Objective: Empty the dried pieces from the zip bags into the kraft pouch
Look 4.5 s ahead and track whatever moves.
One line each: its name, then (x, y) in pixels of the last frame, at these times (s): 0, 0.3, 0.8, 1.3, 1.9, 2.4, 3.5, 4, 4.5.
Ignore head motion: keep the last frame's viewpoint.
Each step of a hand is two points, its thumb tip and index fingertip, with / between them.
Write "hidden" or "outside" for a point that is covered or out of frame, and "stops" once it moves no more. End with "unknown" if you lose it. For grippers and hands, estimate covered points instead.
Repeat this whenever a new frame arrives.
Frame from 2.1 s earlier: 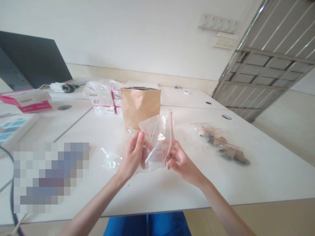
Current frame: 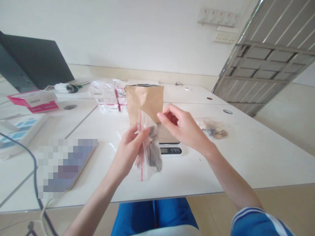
clear zip bag with red seal: (148, 147) (154, 112) (161, 114) (161, 111) (173, 103) (168, 105) (150, 116) (147, 126) (146, 128)
left hand: (151, 127)/(148, 136) (148, 86)/(156, 101) (165, 98)/(163, 104) (164, 92)/(162, 103) (172, 89)/(174, 104) (168, 92)/(169, 104) (137, 116)/(150, 115) unknown
right hand: (157, 117)/(162, 122) (147, 102)/(158, 114) (162, 103)/(166, 114) (160, 101)/(165, 109) (170, 86)/(178, 100) (163, 96)/(171, 103) (159, 107)/(164, 110) (145, 125)/(142, 125) (142, 136)/(146, 133)

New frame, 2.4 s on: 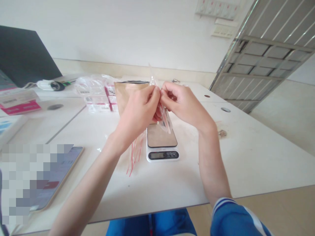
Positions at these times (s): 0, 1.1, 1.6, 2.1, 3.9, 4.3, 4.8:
clear zip bag with red seal: (160, 107) (142, 119) (138, 130) (138, 132) (132, 132) (132, 135) (136, 135)
handful of dried pieces: hidden (140, 125) (138, 128) (137, 131) (145, 75) (140, 80) hidden
left hand: (161, 90)/(162, 105) (128, 118)/(143, 116) unknown
right hand: (156, 95)/(166, 103) (153, 107)/(158, 111) (137, 127)/(134, 127) (133, 140)/(138, 136) (143, 78)/(142, 72) (139, 85)/(135, 83) (131, 86)/(136, 91)

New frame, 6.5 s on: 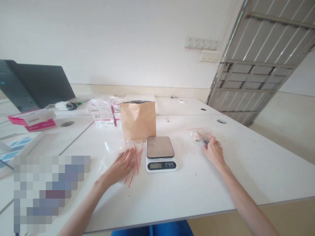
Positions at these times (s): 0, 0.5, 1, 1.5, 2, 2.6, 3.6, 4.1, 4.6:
clear zip bag with red seal: (124, 164) (112, 160) stops
clear zip bag with red seal: (210, 142) (184, 162) (142, 182) (139, 163) (140, 170) (147, 157) (136, 138) (137, 140) (137, 142)
handful of dried pieces: hidden hidden hidden hidden hidden (148, 157) (141, 142) (140, 144) (140, 146)
left hand: (134, 161)/(137, 153) (134, 158)/(141, 155) (140, 175)/(133, 180) (141, 173)/(147, 173) (144, 163)/(140, 175) (130, 161)/(125, 175) (132, 139)/(135, 138) unknown
right hand: (206, 144)/(207, 139) (195, 157)/(198, 151) (159, 155)/(164, 156) (148, 164)/(151, 174) (144, 169)/(147, 178) (169, 151)/(174, 160) (145, 131)/(151, 135) (137, 143)/(138, 142) (140, 156)/(137, 146)

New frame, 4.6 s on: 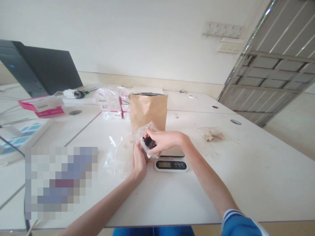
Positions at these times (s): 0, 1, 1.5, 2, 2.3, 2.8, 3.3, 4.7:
handful of dried pieces: (150, 144) (154, 137) (168, 99) (162, 85) (158, 88) (157, 94) hidden hidden
brown dried piece: hidden hidden (147, 153) (148, 153) (148, 153) (148, 153) (147, 154) (164, 82)
right hand: (150, 154)/(147, 143) (152, 144)/(146, 135) (170, 96)/(170, 88) (157, 89)/(156, 79) (154, 93)/(153, 84) (152, 95)/(154, 97) (159, 101)/(154, 94) (165, 85)/(167, 78)

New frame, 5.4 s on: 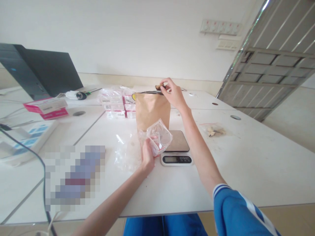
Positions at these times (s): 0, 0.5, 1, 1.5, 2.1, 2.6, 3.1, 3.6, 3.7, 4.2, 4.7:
clear zip bag with red seal: (158, 138) (165, 142) (164, 141) (163, 138) (167, 143) (159, 132) (142, 145) (139, 152) stops
clear zip bag with red seal: (215, 130) (215, 130) (215, 130) (215, 130) (215, 130) (215, 130) (215, 130) (220, 130) (219, 126) (201, 131) (189, 150)
left hand: (150, 136)/(156, 139) (157, 138)/(162, 141) (155, 136)/(161, 140) (152, 135)/(159, 139) (156, 138)/(158, 138) (151, 133)/(148, 138) (137, 137)/(132, 139) (137, 149)/(147, 142) (136, 150)/(146, 145) (154, 134)/(158, 141) (160, 142)/(162, 144)
right hand: (161, 87)/(160, 85) (157, 88)/(155, 87) (152, 90)/(153, 95) (153, 86)/(155, 88) (162, 127)/(164, 129) (169, 128)/(166, 126) (192, 123)/(192, 120) (207, 126)/(207, 127) (206, 124)/(205, 124) (181, 132)/(165, 128) (163, 140)/(169, 150)

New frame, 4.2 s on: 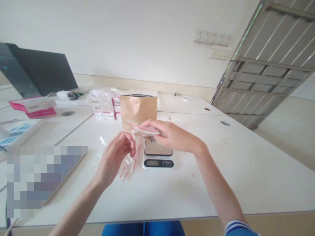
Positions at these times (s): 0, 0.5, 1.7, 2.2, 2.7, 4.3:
clear zip bag with red seal: (149, 132) (140, 152) (137, 135) (139, 133) (146, 145) (138, 142)
handful of dried pieces: hidden hidden (142, 133) (139, 138) (146, 151) (144, 140)
left hand: (127, 136)/(132, 143) (134, 144)/(137, 147) (118, 140)/(117, 150) (126, 132)/(145, 131) (140, 141)/(150, 144) (134, 138)/(139, 141)
right hand: (156, 135)/(139, 130) (132, 142)/(141, 153) (158, 124)/(166, 131) (153, 118)/(158, 128) (149, 143)/(148, 146) (138, 151)/(137, 147)

